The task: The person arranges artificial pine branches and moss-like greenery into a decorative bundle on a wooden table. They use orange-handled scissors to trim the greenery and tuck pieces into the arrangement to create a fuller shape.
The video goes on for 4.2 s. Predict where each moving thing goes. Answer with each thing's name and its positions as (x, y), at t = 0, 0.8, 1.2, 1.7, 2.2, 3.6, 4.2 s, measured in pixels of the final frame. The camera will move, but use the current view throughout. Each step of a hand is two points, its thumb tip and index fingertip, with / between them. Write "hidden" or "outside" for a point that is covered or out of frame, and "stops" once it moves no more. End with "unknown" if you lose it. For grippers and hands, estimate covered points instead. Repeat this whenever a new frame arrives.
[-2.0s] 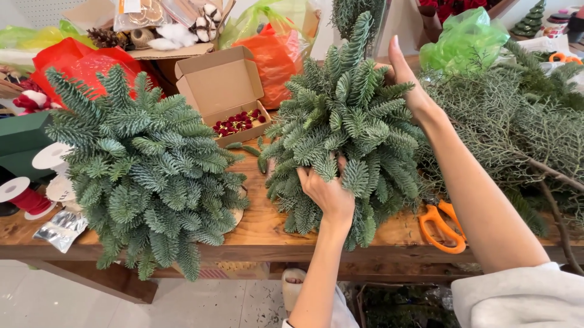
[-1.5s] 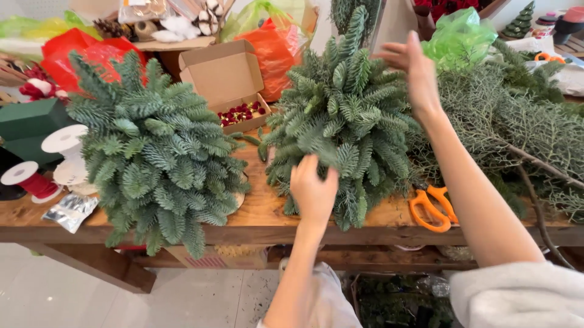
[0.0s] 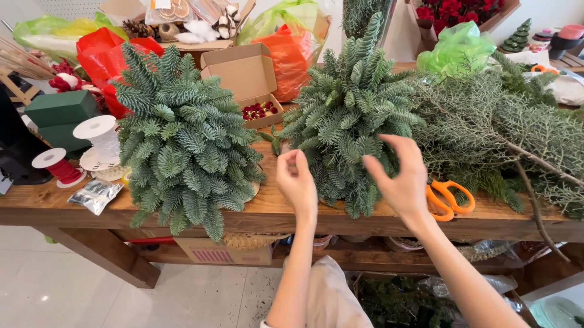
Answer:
left hand: (301, 153)/(300, 151) (323, 172)/(335, 165) (328, 162)/(318, 157) (321, 151)/(325, 149) (321, 158)/(322, 152) (294, 210)/(288, 206) (306, 195)/(294, 192)
right hand: (365, 157)/(378, 136) (387, 161)/(383, 143) (391, 183)/(384, 178) (349, 167)/(350, 171) (347, 166)/(348, 180) (404, 184)/(400, 178) (418, 155)/(420, 152)

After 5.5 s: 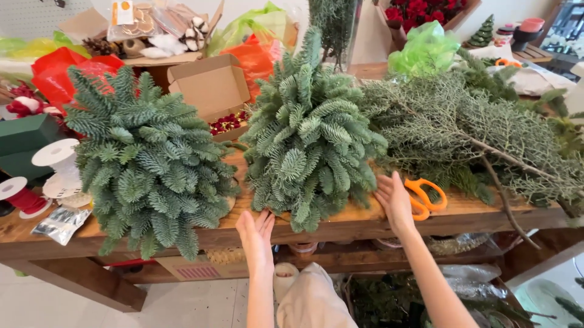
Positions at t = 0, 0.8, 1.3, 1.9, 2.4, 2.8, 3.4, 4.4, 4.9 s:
small fir tree arrangement with upright tip: (308, 141) (309, 135) (317, 139) (299, 131) stops
orange-handled scissors: (421, 194) (421, 194) (421, 194) (409, 196) (436, 215) outside outside (463, 269) (427, 177)
left hand: (244, 213)/(248, 210) (245, 212)/(247, 212) (234, 178)/(242, 182) (278, 234)/(275, 229) (343, 263)/(342, 253) outside outside (384, 316)/(390, 317) (389, 316)/(396, 319)
right hand: (395, 173)/(385, 173) (366, 150)/(371, 137) (389, 163)/(388, 153) (421, 203)/(426, 187) (442, 240)/(447, 209) outside outside (459, 266)/(457, 265) (427, 185)/(427, 165)

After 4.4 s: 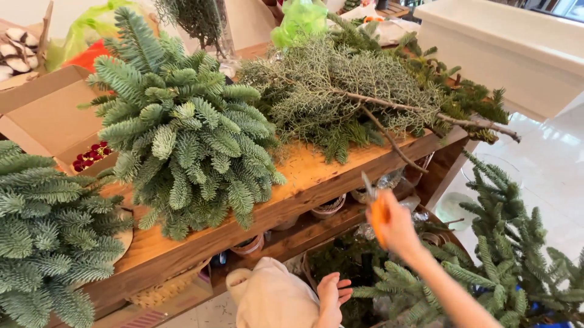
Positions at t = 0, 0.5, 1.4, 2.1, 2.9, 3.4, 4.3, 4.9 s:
orange-handled scissors: (377, 210) (330, 139) (363, 58) (362, 56) (366, 49) (365, 47) (362, 49) (360, 122)
large lacy grey-green cypress branch: (342, 87) (342, 87) (361, 32) (363, 33) (371, 29) (370, 26) (356, 24) (362, 43)
left hand: (334, 276)/(340, 275) (339, 274)/(346, 274) (328, 96)/(321, 71) (302, 124)/(299, 112) (321, 114)/(315, 90) (315, 101)/(313, 88) (299, 153)/(292, 134) (319, 131)/(296, 119)
right hand: (371, 208)/(369, 208) (329, 147)/(323, 129) (358, 74)/(355, 50) (362, 70)/(358, 49) (366, 60)/(365, 44) (364, 60)/(363, 40) (352, 60)/(358, 46) (354, 129)/(350, 121)

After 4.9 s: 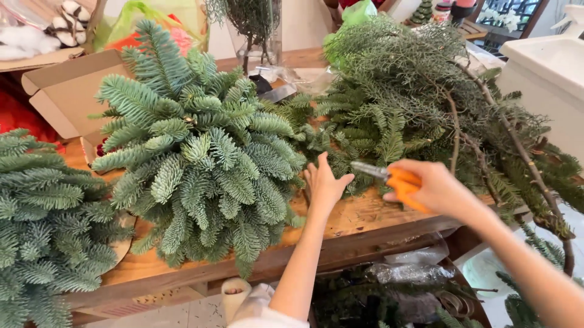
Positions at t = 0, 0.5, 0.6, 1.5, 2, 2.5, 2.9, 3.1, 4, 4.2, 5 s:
orange-handled scissors: (401, 184) (424, 189) (426, 187) (428, 196) (445, 302) outside outside outside outside outside outside
flat dark green fir sprig: (294, 111) (294, 111) (298, 105) (426, 184) outside outside outside outside outside outside outside
left hand: (350, 176)/(327, 153) (316, 111)/(294, 98) (309, 128)/(288, 114) (354, 186)/(358, 178) (331, 289)/(335, 286) outside/(367, 327) outside outside outside outside outside/(348, 309)
right hand: (392, 192)/(389, 179) (416, 173)/(418, 170) (418, 173)/(419, 169) (423, 176)/(425, 175) (425, 286)/(420, 278) (404, 313)/(403, 310) (418, 317)/(423, 304) (414, 321)/(417, 310) (443, 322)/(436, 314) (444, 320)/(435, 314) outside

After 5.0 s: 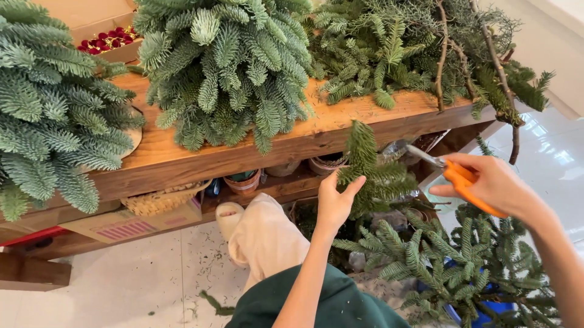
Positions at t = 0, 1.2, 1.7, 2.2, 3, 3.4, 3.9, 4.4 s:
orange-handled scissors: (461, 178) (397, 238) (410, 240) (418, 244) (422, 247) (422, 245) (424, 233) (404, 126)
flat dark green fir sprig: (374, 175) (355, 216) (338, 214) (348, 222) (343, 218) (349, 218) (345, 213) (294, 192)
left hand: (364, 175)/(357, 169) (345, 202)/(322, 193) (328, 199)/(315, 180) (340, 207)/(338, 188) (337, 201)/(336, 185) (342, 202)/(343, 187) (337, 200)/(330, 186) (279, 179)/(259, 167)
right hand: (436, 188)/(448, 184) (378, 227)/(387, 236) (389, 242)/(393, 238) (395, 256)/(414, 246) (413, 253)/(396, 245) (407, 249)/(412, 260) (401, 243)/(415, 240) (394, 128)/(392, 116)

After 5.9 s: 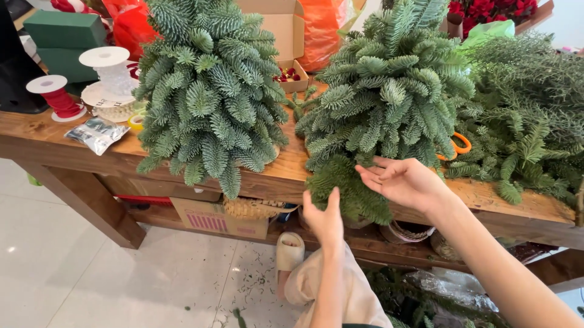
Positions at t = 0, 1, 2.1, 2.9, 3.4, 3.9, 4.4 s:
flat dark green fir sprig: (349, 189) (367, 174) (361, 168) (350, 170) (338, 186) (357, 176) (353, 155)
left hand: (338, 182)/(306, 187) (344, 159)/(320, 174) (385, 163)/(332, 169) (370, 162)/(331, 168) (348, 185)/(316, 194) (359, 166)/(342, 174) (375, 154)/(357, 157)
right hand: (380, 180)/(375, 160) (435, 202)/(422, 189) (408, 161)/(401, 159) (414, 144)/(384, 152) (416, 134)/(383, 147) (429, 121)/(387, 149) (437, 117)/(388, 147)

